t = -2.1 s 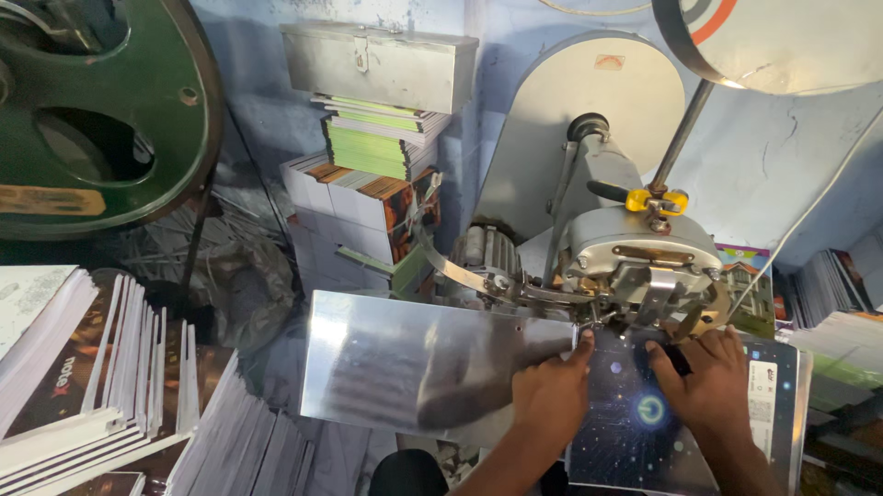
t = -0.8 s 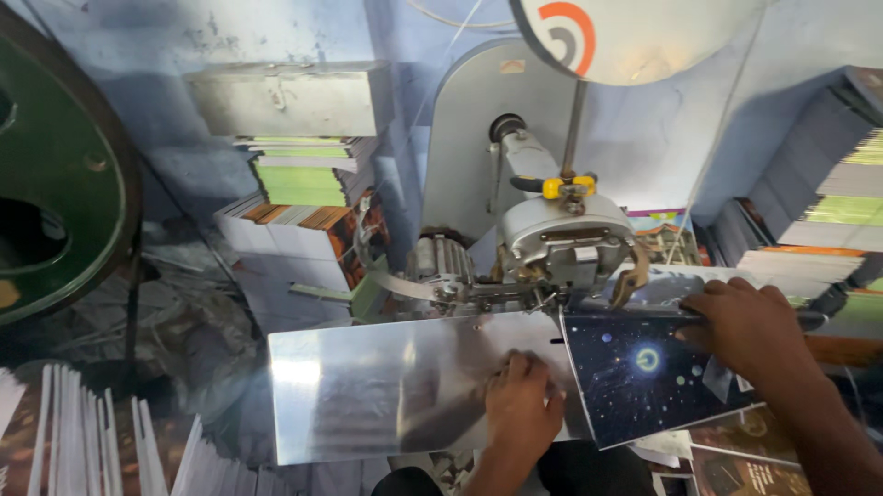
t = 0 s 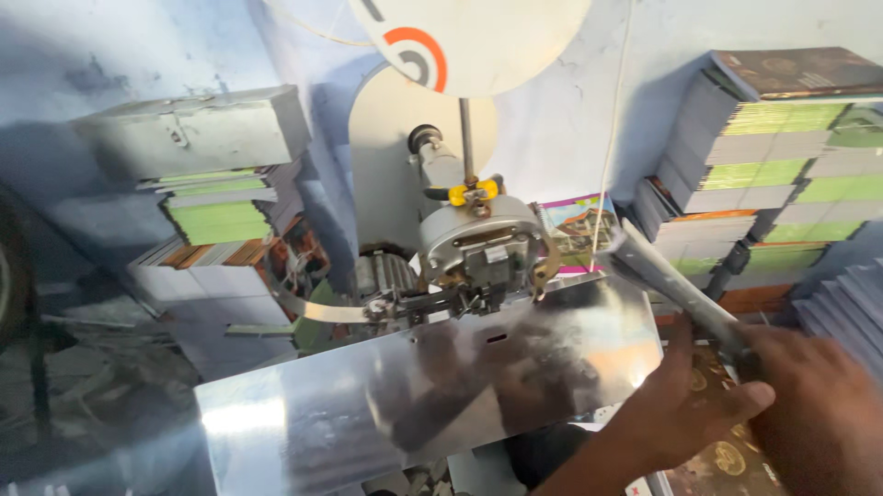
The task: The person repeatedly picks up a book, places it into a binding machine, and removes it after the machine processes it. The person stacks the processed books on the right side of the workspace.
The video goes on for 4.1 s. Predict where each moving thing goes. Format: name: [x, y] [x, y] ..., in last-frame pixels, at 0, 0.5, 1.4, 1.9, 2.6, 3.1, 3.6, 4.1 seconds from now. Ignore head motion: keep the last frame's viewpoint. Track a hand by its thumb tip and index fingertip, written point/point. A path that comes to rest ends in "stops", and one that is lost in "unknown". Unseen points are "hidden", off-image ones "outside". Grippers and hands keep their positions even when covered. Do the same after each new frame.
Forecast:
notebook with blue-and-white digital face cover: [690, 306] [711, 294] [773, 328] [770, 416] hidden hidden hidden hidden
left hand: [749, 400]/[694, 328] [660, 323]/[669, 327] [678, 313]/[673, 300] [619, 343]/[601, 320] [613, 348]/[600, 326] [620, 350]/[606, 324] [584, 367]/[571, 332] [476, 377]/[456, 334]
right hand: [750, 378]/[739, 336] [676, 418]/[677, 363] [805, 428]/[804, 411] outside/[816, 472] [746, 490]/[771, 458] [716, 376]/[716, 374] [624, 330]/[641, 299] [535, 375]/[543, 335]

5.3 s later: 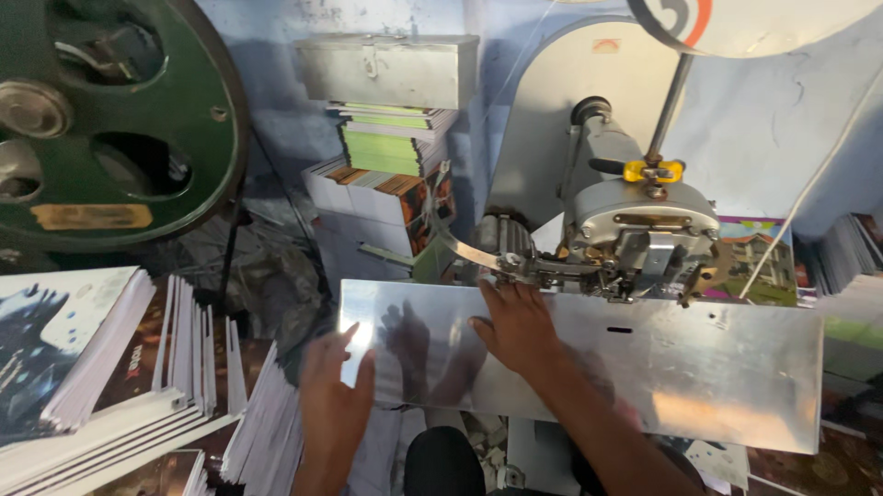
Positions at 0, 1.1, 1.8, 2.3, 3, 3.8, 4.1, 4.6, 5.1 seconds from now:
notebook with blue-and-white digital face cover: [39, 344] [11, 356] [36, 372] [110, 392] [270, 386] [357, 400] [362, 394] [386, 370] [379, 366]
left hand: [369, 354]/[353, 326] [123, 393]/[68, 369] [143, 411]/[135, 385] [228, 440]/[229, 408] [258, 426]/[261, 401] [333, 363]/[326, 323] [338, 357]/[327, 327] [315, 346]/[298, 327] [291, 405]/[296, 372]
right hand: [473, 323]/[484, 280] [469, 323]/[487, 282] [464, 329]/[479, 287] [269, 380]/[256, 394] [380, 379]/[370, 364] [442, 394]/[429, 377] [447, 390]/[432, 376] [474, 372]/[464, 356] [470, 363]/[459, 348]

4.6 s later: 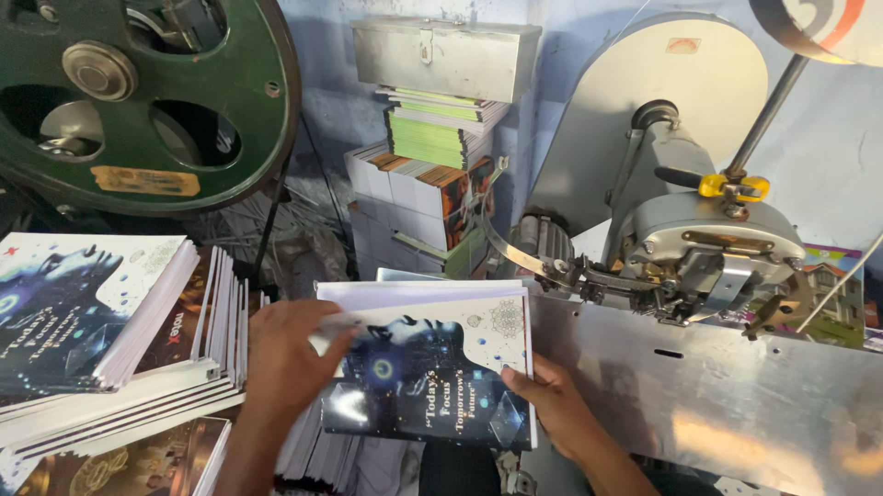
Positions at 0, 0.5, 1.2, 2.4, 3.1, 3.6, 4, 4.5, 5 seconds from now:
notebook with blue-and-white digital face cover: [425, 365] [415, 359] [362, 342] [401, 323] [432, 342] [456, 350] [477, 353] [485, 354] [485, 351]
left hand: [352, 331]/[337, 310] [321, 386]/[326, 353] [288, 388]/[293, 357] [298, 289]/[313, 286] [360, 278]/[364, 283] [385, 283]/[379, 291] [407, 286]/[396, 297] [416, 288]/[411, 256] [414, 278]/[408, 258]
right hand: [507, 375]/[495, 358] [504, 366]/[491, 349] [475, 413]/[462, 369] [485, 329]/[474, 317] [510, 306]/[521, 335] [536, 309]/[555, 343] [560, 314]/[574, 344] [569, 316]/[584, 346] [569, 315]/[581, 342]

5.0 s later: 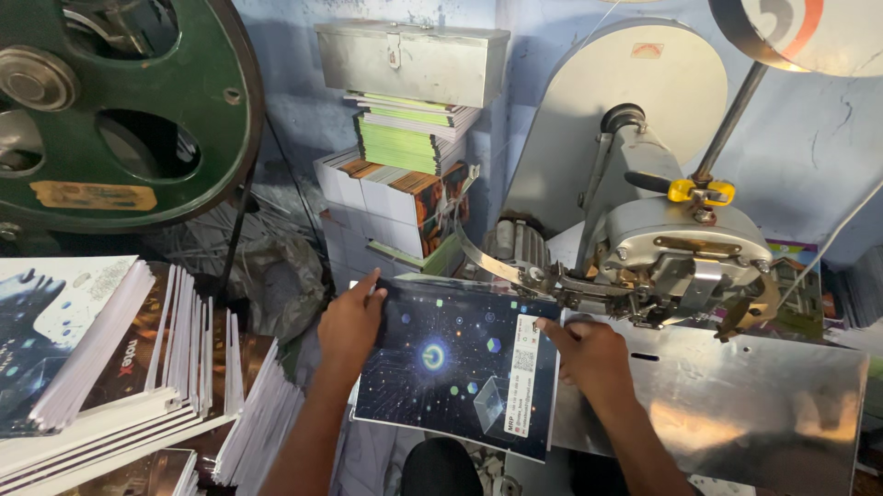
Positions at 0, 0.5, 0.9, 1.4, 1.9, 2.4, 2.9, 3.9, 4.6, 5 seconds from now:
notebook with blue-and-white digital face cover: [458, 365] [455, 366] [473, 372] [507, 379] [557, 386] [565, 386] [566, 386] [591, 388] [637, 397] [641, 398]
left hand: [383, 293]/[376, 272] [381, 292]/[376, 273] [399, 297]/[401, 278] [430, 300]/[431, 282] [472, 305]/[473, 289] [481, 307]/[483, 291] [483, 308]/[484, 289] [500, 332]/[515, 308] [542, 341]/[556, 319] [546, 342]/[559, 320]
right hand: [541, 325]/[554, 351] [536, 326]/[561, 356] [558, 331]/[576, 362] [594, 334]/[608, 366] [645, 340]/[657, 370] [657, 353]/[680, 321] [660, 355]/[674, 322] [669, 350]/[677, 317] [682, 357]/[700, 323] [685, 357]/[703, 323]

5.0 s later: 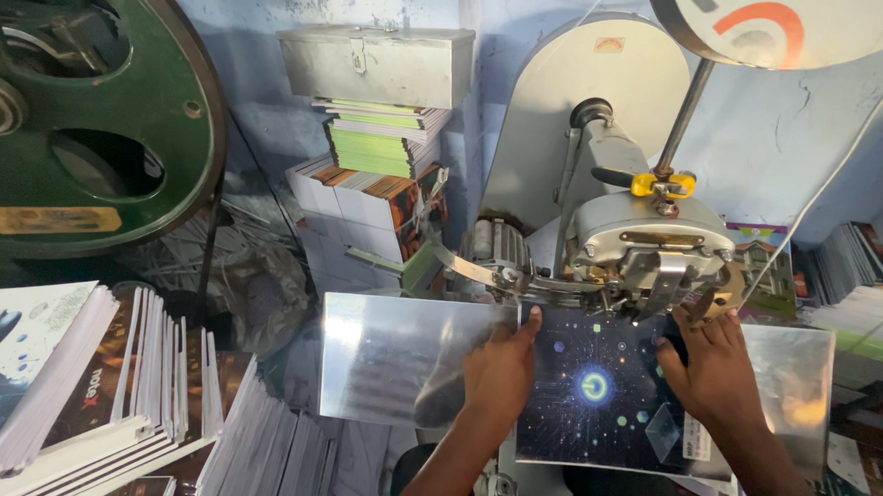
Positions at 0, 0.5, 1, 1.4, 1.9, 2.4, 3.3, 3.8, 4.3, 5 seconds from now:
notebook with blue-and-white digital face cover: [622, 390] [649, 394] [668, 394] [687, 398] [690, 399] [692, 397] [713, 393] [712, 420] [772, 435] [838, 373]
left hand: [527, 341]/[539, 317] [549, 343]/[564, 316] [570, 358]/[581, 327] [588, 362]/[598, 330] [591, 362]/[599, 328] [593, 365]/[599, 330] [605, 425]/[617, 381] [716, 458]/[658, 401] [800, 475]/[783, 405] [762, 365]/[767, 368]
right hand: [663, 346]/[679, 311] [641, 344]/[653, 313] [633, 341]/[647, 309] [650, 345]/[667, 311] [652, 346]/[671, 312] [656, 355]/[673, 312] [703, 389]/[707, 355] [727, 471]/[711, 421] outside/[773, 491] [808, 475]/[865, 454]

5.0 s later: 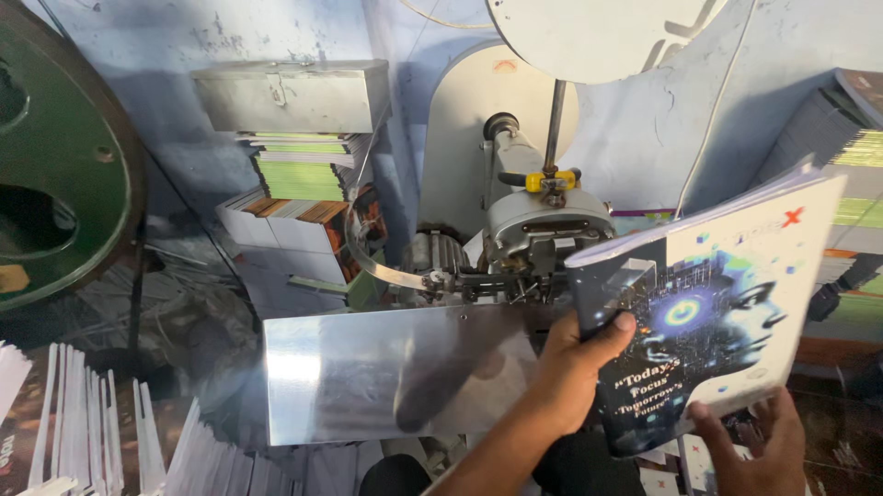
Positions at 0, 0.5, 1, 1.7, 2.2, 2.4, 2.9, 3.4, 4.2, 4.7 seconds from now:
notebook with blue-and-white digital face cover: [701, 317] [755, 331] [786, 371] [792, 464] hidden hidden hidden hidden hidden hidden
left hand: [629, 317]/[636, 320] [665, 321]/[671, 321] [648, 375]/[635, 334] [600, 372]/[601, 347] [600, 376]/[604, 352] [598, 375]/[603, 351] [598, 376]/[606, 350] [543, 362]/[541, 337] [396, 363]/[389, 326] [260, 372]/[240, 336]
right hand: [701, 410]/[743, 384] [786, 447]/[794, 419] [828, 477]/[843, 455] outside [679, 464]/outside [685, 454]/[689, 432] [675, 391]/[699, 352] [603, 375]/[608, 335] [466, 353]/[458, 325] [395, 340]/[400, 296]

